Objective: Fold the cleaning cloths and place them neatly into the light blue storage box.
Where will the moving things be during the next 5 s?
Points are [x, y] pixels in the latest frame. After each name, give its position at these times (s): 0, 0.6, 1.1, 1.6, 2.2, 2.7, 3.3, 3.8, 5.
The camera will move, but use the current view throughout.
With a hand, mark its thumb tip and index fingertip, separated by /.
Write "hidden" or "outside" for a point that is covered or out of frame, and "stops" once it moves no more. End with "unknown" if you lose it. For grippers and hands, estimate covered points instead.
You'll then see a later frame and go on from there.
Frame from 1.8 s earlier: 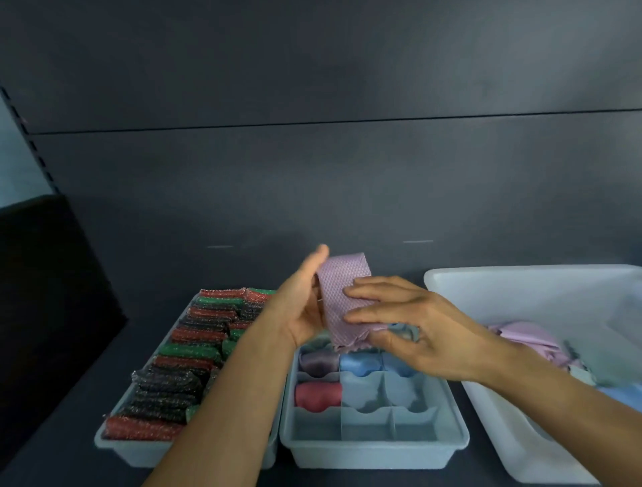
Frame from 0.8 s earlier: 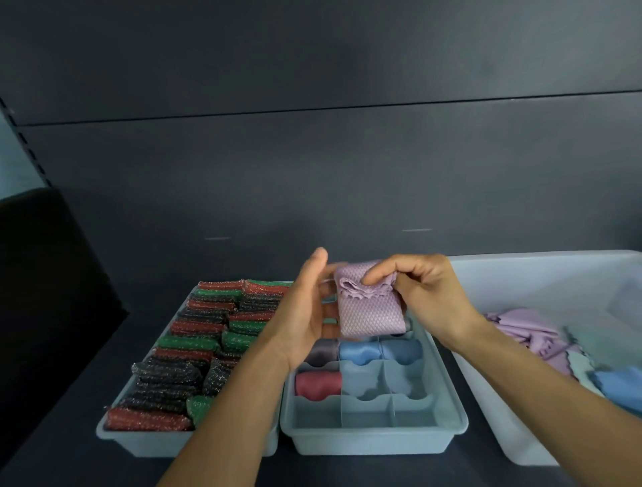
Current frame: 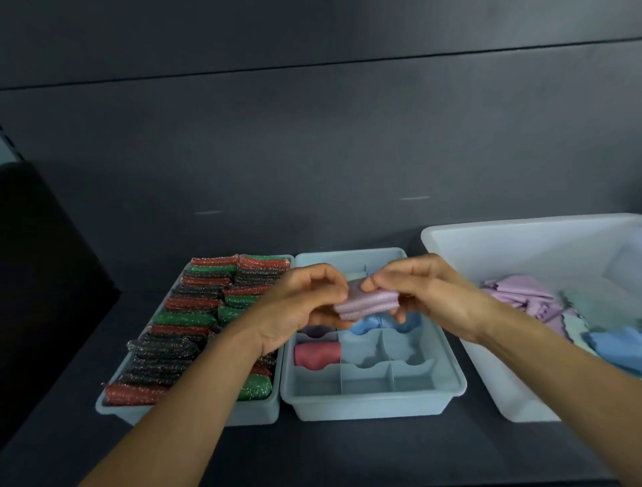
lilac cleaning cloth: [366, 302] [354, 347] [354, 355] [363, 354] stops
pink cleaning cloth: [514, 291] [514, 291] [514, 291] [514, 291] [499, 286] [471, 204] [405, 230] [420, 236] [372, 265]
left hand: [347, 294]/[347, 295] [330, 354]/[335, 339] [322, 351]/[329, 343] [366, 320]/[367, 309] [412, 277]/[418, 276] [388, 165]/[419, 184] [376, 176]/[377, 216] [379, 162]/[371, 202] [340, 172]/[338, 215]
right hand: [371, 281]/[361, 290] [363, 338]/[355, 324] [362, 351]/[356, 339] [397, 283]/[391, 280] [506, 277]/[513, 284] [474, 177]/[460, 184] [430, 180]/[420, 190] [405, 187]/[395, 178] [407, 220]/[403, 215]

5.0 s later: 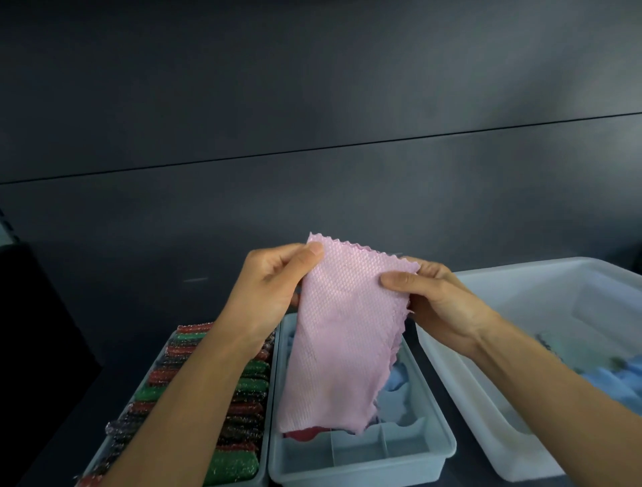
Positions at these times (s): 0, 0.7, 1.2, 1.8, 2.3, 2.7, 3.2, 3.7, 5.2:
pink cleaning cloth: [343, 336] [365, 326] [364, 309] [347, 308] [335, 322] [363, 308] [368, 322] [379, 319] [415, 409]
pink cleaning cloth: [526, 364] [526, 364] [526, 364] [526, 364] [526, 364] [526, 364] [526, 364] [526, 364] [539, 385]
left hand: [318, 245]/[319, 282] [353, 238]/[353, 274] [355, 243]/[364, 236] [345, 285]/[356, 306] [338, 302]/[343, 300] [341, 275]/[365, 292] [337, 282]/[367, 296] [362, 317]/[375, 303] [409, 406]/[415, 399]
right hand: [380, 283]/[378, 278] [367, 240]/[371, 254] [368, 261]/[359, 236] [355, 265]/[347, 253] [388, 342]/[331, 303] [365, 292]/[365, 294] [385, 300]/[370, 311] [385, 317]/[372, 302] [549, 395]/[543, 388]

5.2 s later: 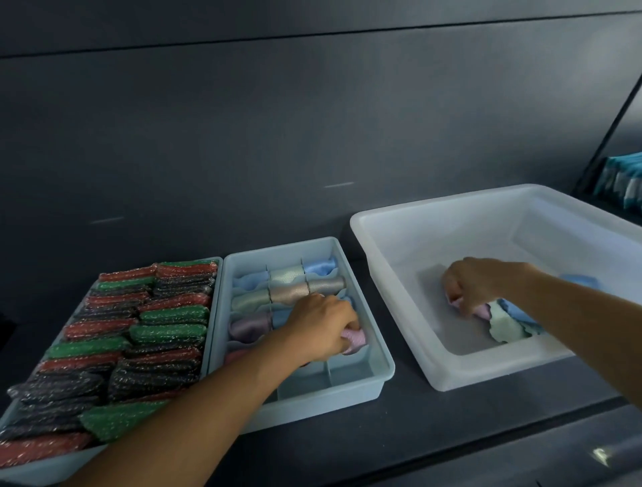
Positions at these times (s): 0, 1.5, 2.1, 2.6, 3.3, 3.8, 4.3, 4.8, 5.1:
pink cleaning cloth: [353, 339] hidden [340, 343] stops
pink cleaning cloth: [471, 306] [273, 250] [215, 207] [221, 211] [167, 235] [215, 233] [192, 229] [186, 232] [208, 200]
left hand: [349, 336]/[356, 329] [291, 185]/[311, 199] [284, 188]/[269, 196] [256, 170]/[296, 185] [238, 132]/[260, 184] [249, 139]/[230, 201] [290, 141]/[300, 168] [284, 165]/[279, 139] [287, 229]/[308, 250]
right hand: [479, 315]/[474, 309] [321, 171]/[295, 227] [284, 197]/[284, 193] [260, 179]/[293, 179] [312, 189]/[316, 185] [321, 156]/[337, 162] [295, 114]/[267, 153] [280, 170]/[268, 148] [280, 143]/[272, 122]

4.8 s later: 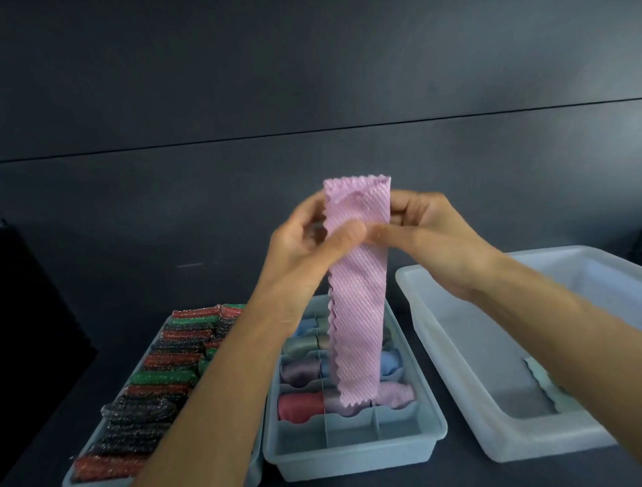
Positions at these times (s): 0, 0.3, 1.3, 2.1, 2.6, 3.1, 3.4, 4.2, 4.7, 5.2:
pink cleaning cloth: [357, 288] [355, 263] [359, 290] [334, 292] [308, 363] [304, 436] [301, 444] hidden hidden hidden
pale green cleaning cloth: [550, 387] [550, 387] [550, 387] [550, 387] [550, 387] [550, 387] [550, 387] [550, 387] [558, 327] [585, 275]
left hand: [365, 231]/[356, 209] [354, 280]/[368, 299] [358, 267]/[360, 269] [330, 290]/[330, 274] [285, 353]/[293, 358] [293, 419]/[301, 397] [278, 392]/[295, 380] [467, 353]/[469, 333] [459, 323]/[459, 302] [464, 255]/[464, 245]
right hand: [358, 233]/[349, 216] [362, 214]/[358, 199] [354, 256]/[358, 268] [351, 262]/[336, 254] [317, 344]/[303, 353] [302, 439]/[298, 424] [300, 434]/[297, 425] [543, 389]/[575, 385] [516, 325]/[524, 325] [498, 230]/[489, 251]

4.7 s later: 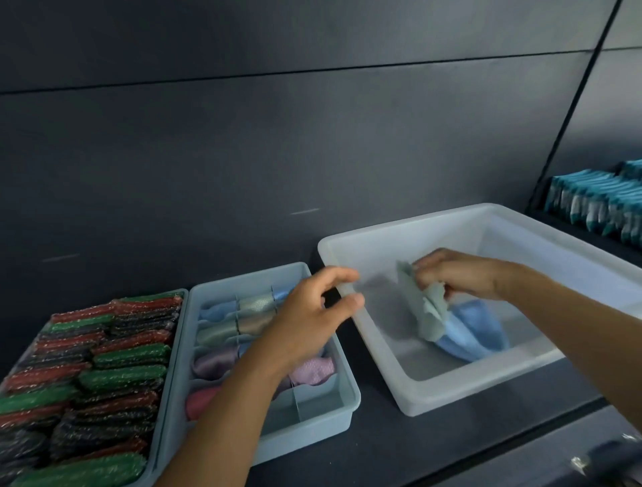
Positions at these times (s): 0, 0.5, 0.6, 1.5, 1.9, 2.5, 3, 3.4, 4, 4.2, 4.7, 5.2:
pale green cleaning cloth: [425, 303] [392, 270] [379, 248] [305, 257] [292, 265] [259, 283] [277, 285] [266, 272] [245, 249] [241, 247] [247, 242] [247, 296]
left hand: [364, 296]/[365, 274] [361, 225]/[363, 215] [346, 205]/[349, 197] [292, 159]/[294, 152] [277, 159]/[289, 168] [267, 180]/[280, 188] [251, 196]/[251, 209] [238, 178]/[227, 192] [272, 180]/[248, 155] [238, 180]/[234, 157] [277, 236]/[282, 226] [237, 252]/[268, 257]
right hand: [420, 290]/[427, 288] [388, 196]/[384, 220] [425, 130]/[370, 191] [304, 165]/[331, 151] [300, 169]/[301, 141] [278, 191]/[286, 194] [257, 194]/[272, 137] [257, 183]/[291, 190] [278, 92]/[239, 164] [256, 130]/[235, 162] [218, 174]/[226, 160] [243, 285]/[248, 277]

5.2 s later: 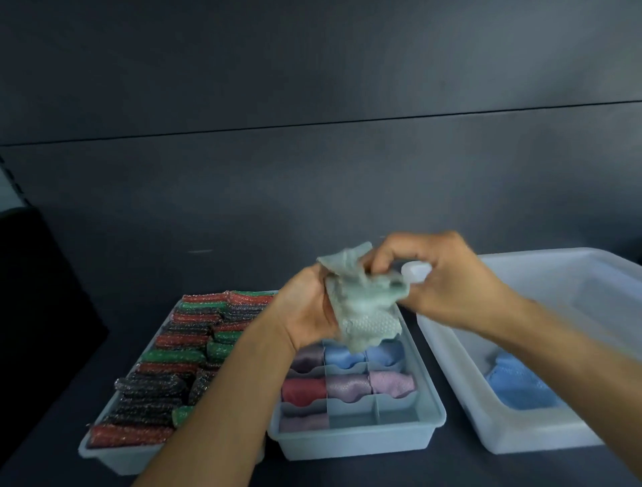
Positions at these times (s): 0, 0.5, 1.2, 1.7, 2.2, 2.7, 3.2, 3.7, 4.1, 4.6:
pale green cleaning cloth: [363, 299] [361, 307] [350, 285] [358, 301] [352, 305] [345, 300] [355, 385] [364, 416] [358, 416] [358, 416]
blue cleaning cloth: [522, 383] [522, 383] [522, 383] [522, 383] [522, 383] [522, 383] [522, 383] [522, 383] [522, 383] [461, 277]
left hand: [357, 261]/[380, 269] [348, 267]/[376, 273] [320, 254]/[360, 272] [353, 282]/[363, 285] [348, 274]/[366, 287] [342, 301]/[350, 284] [352, 395]/[355, 373] [362, 416]/[356, 406] [383, 372]/[366, 375] [426, 297]/[409, 264]
right hand: [370, 287]/[379, 280] [369, 278]/[364, 277] [358, 273]/[352, 265] [357, 276]/[351, 274] [380, 288]/[358, 298] [359, 298]/[349, 285] [369, 380]/[358, 367] [404, 311]/[411, 306] [517, 389]/[499, 338] [462, 266]/[464, 253]

